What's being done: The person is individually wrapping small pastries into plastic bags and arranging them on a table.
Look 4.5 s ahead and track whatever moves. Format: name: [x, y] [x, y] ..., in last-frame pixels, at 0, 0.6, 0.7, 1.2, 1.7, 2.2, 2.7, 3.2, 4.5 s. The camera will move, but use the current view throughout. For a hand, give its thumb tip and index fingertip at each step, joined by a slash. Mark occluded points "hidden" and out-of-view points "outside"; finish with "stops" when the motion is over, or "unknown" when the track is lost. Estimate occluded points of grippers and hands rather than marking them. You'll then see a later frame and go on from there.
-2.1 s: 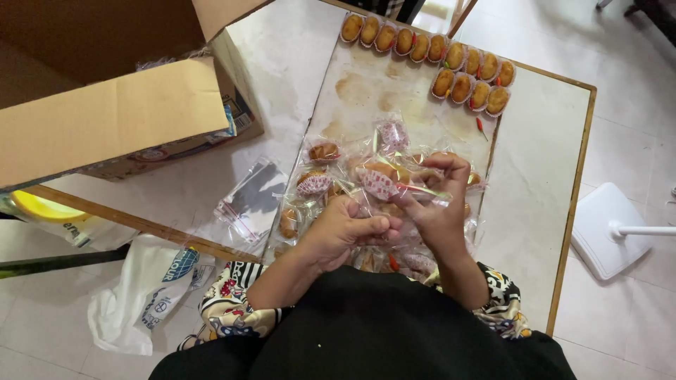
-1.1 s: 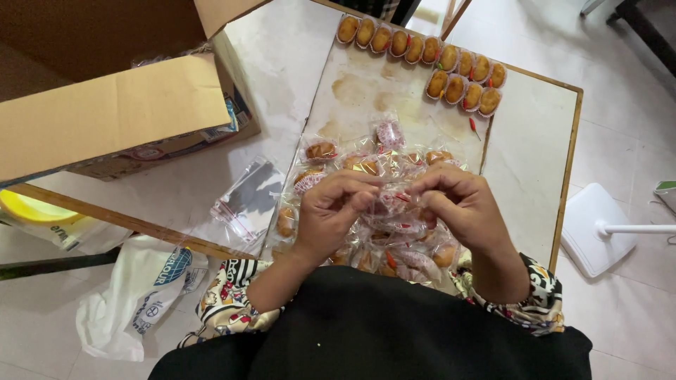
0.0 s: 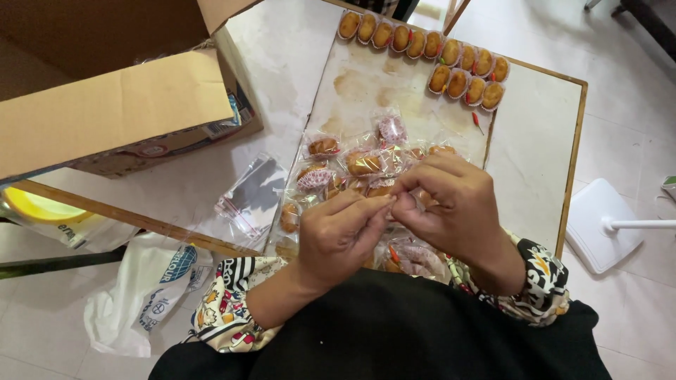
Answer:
pastry in clear plastic bag: [382, 196] [385, 197] [393, 203] [378, 203] [403, 207] [411, 225] [394, 192] [392, 205] [388, 195]
oval pastry in paper cup: [438, 79] [438, 79] [438, 79] [438, 79] [438, 79] [438, 79] [438, 79] [438, 79] [445, 54]
left hand: [386, 206]/[393, 204] [386, 210]/[393, 210] [379, 208]/[385, 204] [335, 190]/[343, 180] [371, 195]/[387, 161] [375, 191]/[382, 196] [385, 205]/[357, 160] [406, 251]/[399, 251] [259, 178]/[246, 167]
right hand: [398, 185]/[398, 196] [396, 199]/[396, 201] [424, 187]/[425, 191] [399, 233]/[403, 175] [437, 185]/[430, 182] [463, 213]/[452, 227] [437, 210]/[431, 188] [400, 195]/[411, 207] [425, 78]/[447, 68]

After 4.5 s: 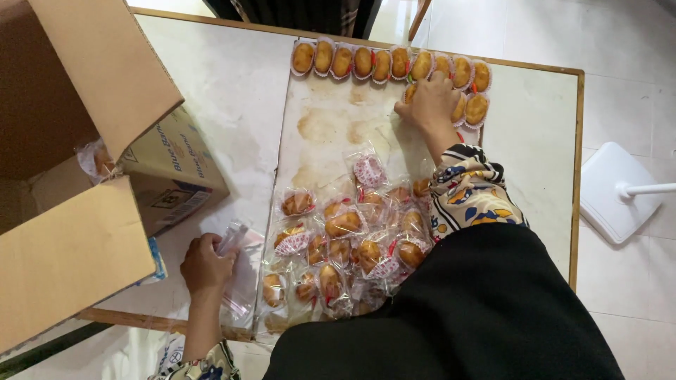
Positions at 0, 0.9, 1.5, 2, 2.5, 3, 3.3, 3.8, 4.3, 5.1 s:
oval pastry in paper cup: [412, 95] [390, 143] [390, 153] [411, 154] outside outside outside outside outside outside
clear plastic bag: [235, 241] [242, 249] [240, 257] [220, 261] [329, 296] [339, 325] [358, 313] [367, 313] [372, 302] [348, 280]
left hand: [235, 252]/[219, 242] [254, 262]/[224, 246] [235, 262]/[233, 260] [194, 265]/[193, 266] [301, 286]/[267, 264] [336, 324]/[319, 294] [342, 309]/[329, 296] [370, 325]/[357, 310] [359, 308]/[336, 272] [367, 317]/[352, 287]
right hand: [398, 108]/[420, 92] [390, 154]/[405, 137] [388, 157]/[403, 141] [404, 157]/[419, 143] [377, 307]/[381, 276] [368, 350]/[377, 327] [382, 347]/[396, 329] [382, 334]/[399, 311] [384, 324]/[401, 309] [385, 316]/[397, 298]

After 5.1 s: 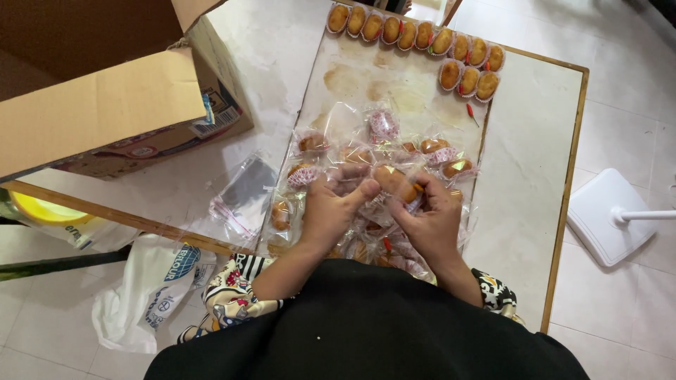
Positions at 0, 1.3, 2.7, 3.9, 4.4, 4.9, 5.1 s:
oval pastry in paper cup: [396, 184] [378, 187] [377, 206] [363, 195] [363, 200] [356, 215] [337, 206]
clear plastic bag: [364, 158] [390, 195] [380, 197] [367, 199] [367, 203] [358, 212] [342, 203]
left hand: [379, 181]/[367, 168] [375, 195]/[375, 191] [350, 190]/[354, 180] [372, 214]/[370, 213] [368, 214]/[368, 218] [330, 202]/[331, 199] [320, 195]/[320, 195]
right hand: [391, 200]/[404, 184] [391, 210]/[397, 189] [425, 194]/[420, 196] [368, 199]/[369, 204] [372, 199]/[368, 211] [650, 209]/[653, 202] [434, 223]/[420, 151]

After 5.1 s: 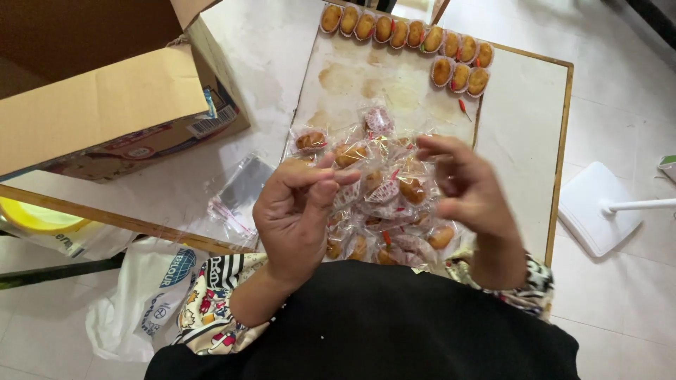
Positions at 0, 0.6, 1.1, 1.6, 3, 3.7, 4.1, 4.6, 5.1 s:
oval pastry in paper cup: [346, 192] [387, 200] [394, 226] [387, 187] [336, 181] stops
oval pastry in paper cup: [440, 72] [440, 72] [440, 72] [440, 72] [440, 72] [431, 70] [421, 93] [415, 164] [466, 201]
clear plastic bag: [352, 189] [387, 196] [391, 219] [386, 184] [336, 181] stops
clear plastic bag: hidden hidden hidden hidden [253, 172] [342, 95] [375, 110] [388, 134] [433, 184]
left hand: [329, 181]/[329, 181] [360, 198]/[370, 159] [357, 200]/[349, 210] [364, 198]/[351, 166] [240, 176]/[242, 178] [339, 114]/[331, 95] [384, 105]/[364, 102] [403, 135]/[379, 119] [450, 179]/[425, 168]
right hand: [438, 209]/[421, 141] [416, 172]/[405, 167] [448, 211]/[429, 219] [432, 177]/[417, 166] [406, 99]/[413, 99] [424, 77]/[433, 65] [418, 105]/[426, 87] [408, 179]/[416, 146] [453, 212]/[471, 182]

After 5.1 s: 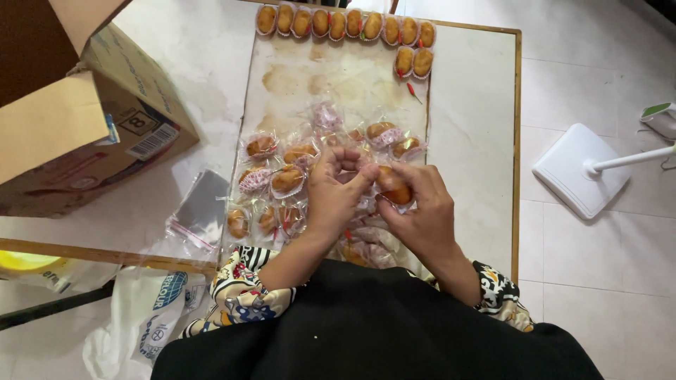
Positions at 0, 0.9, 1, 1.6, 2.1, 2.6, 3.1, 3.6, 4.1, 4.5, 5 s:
oval pastry in paper cup: [392, 185] [420, 203] [415, 204] [421, 174] [403, 170] [405, 172] [399, 176] [395, 170] [364, 154] [346, 142] [375, 155]
clear plastic bag: [361, 171] [399, 175] [399, 172] [431, 172] [417, 169] [416, 174] [414, 176] [400, 167] [377, 154] [361, 144] [386, 156]
small red chili: [411, 90] [411, 90] [411, 90] [411, 90] [411, 90] [411, 90] [411, 90] [411, 90] [407, 87] [430, 141] [390, 172]
left hand: [374, 164]/[353, 156] [393, 164]/[385, 167] [395, 163]/[386, 170] [427, 175]/[412, 155] [419, 176]/[403, 152] [413, 191]/[411, 172] [400, 184]/[397, 154] [403, 188]/[387, 140] [374, 172]/[356, 145] [358, 162]/[345, 140] [380, 173]/[371, 144]
right hand: [383, 197]/[391, 165] [414, 212]/[427, 187] [410, 214]/[419, 189] [416, 182]/[437, 167] [408, 185]/[437, 170] [406, 188]/[437, 158] [420, 179]/[456, 183] [399, 174]/[407, 158] [405, 88]/[410, 87] [432, 136]/[426, 130] [407, 168]/[407, 166]

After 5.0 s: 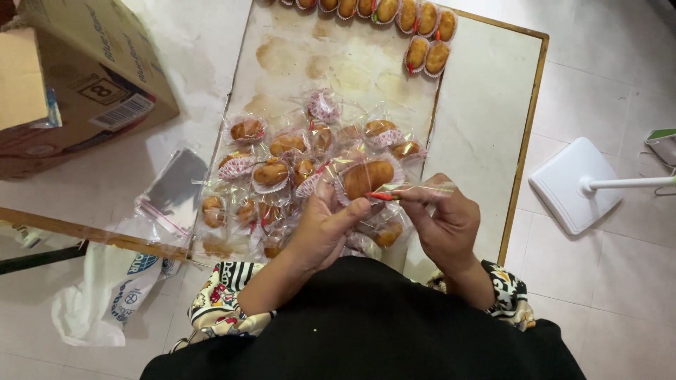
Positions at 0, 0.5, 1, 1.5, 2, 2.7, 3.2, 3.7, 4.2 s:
oval pastry in paper cup: [368, 177] [364, 185] [381, 201] [373, 199] [377, 221] [353, 202] [351, 203] [362, 237] [343, 224]
clear plastic bag: [380, 182] [381, 184] [383, 199] [380, 205] [378, 203] [361, 208] [358, 210] [364, 231] [348, 220]
small red chili: [382, 196] [363, 202] [362, 205] [348, 198] hidden hidden hidden hidden hidden
left hand: [370, 204]/[366, 165] [358, 202]/[372, 178] [347, 208]/[373, 186] [350, 232]/[370, 203] [346, 202]/[363, 191] [377, 232]/[374, 237] [374, 231]/[375, 231] [360, 220]/[361, 215] [318, 206]/[321, 204]
right hand: [401, 198]/[402, 196] [424, 198]/[428, 186] [396, 187]/[395, 184] [400, 203]/[402, 199] [435, 196]/[423, 203] [377, 224]/[375, 229] [372, 229]/[374, 224] [474, 207]/[470, 210] [371, 221]/[344, 176]

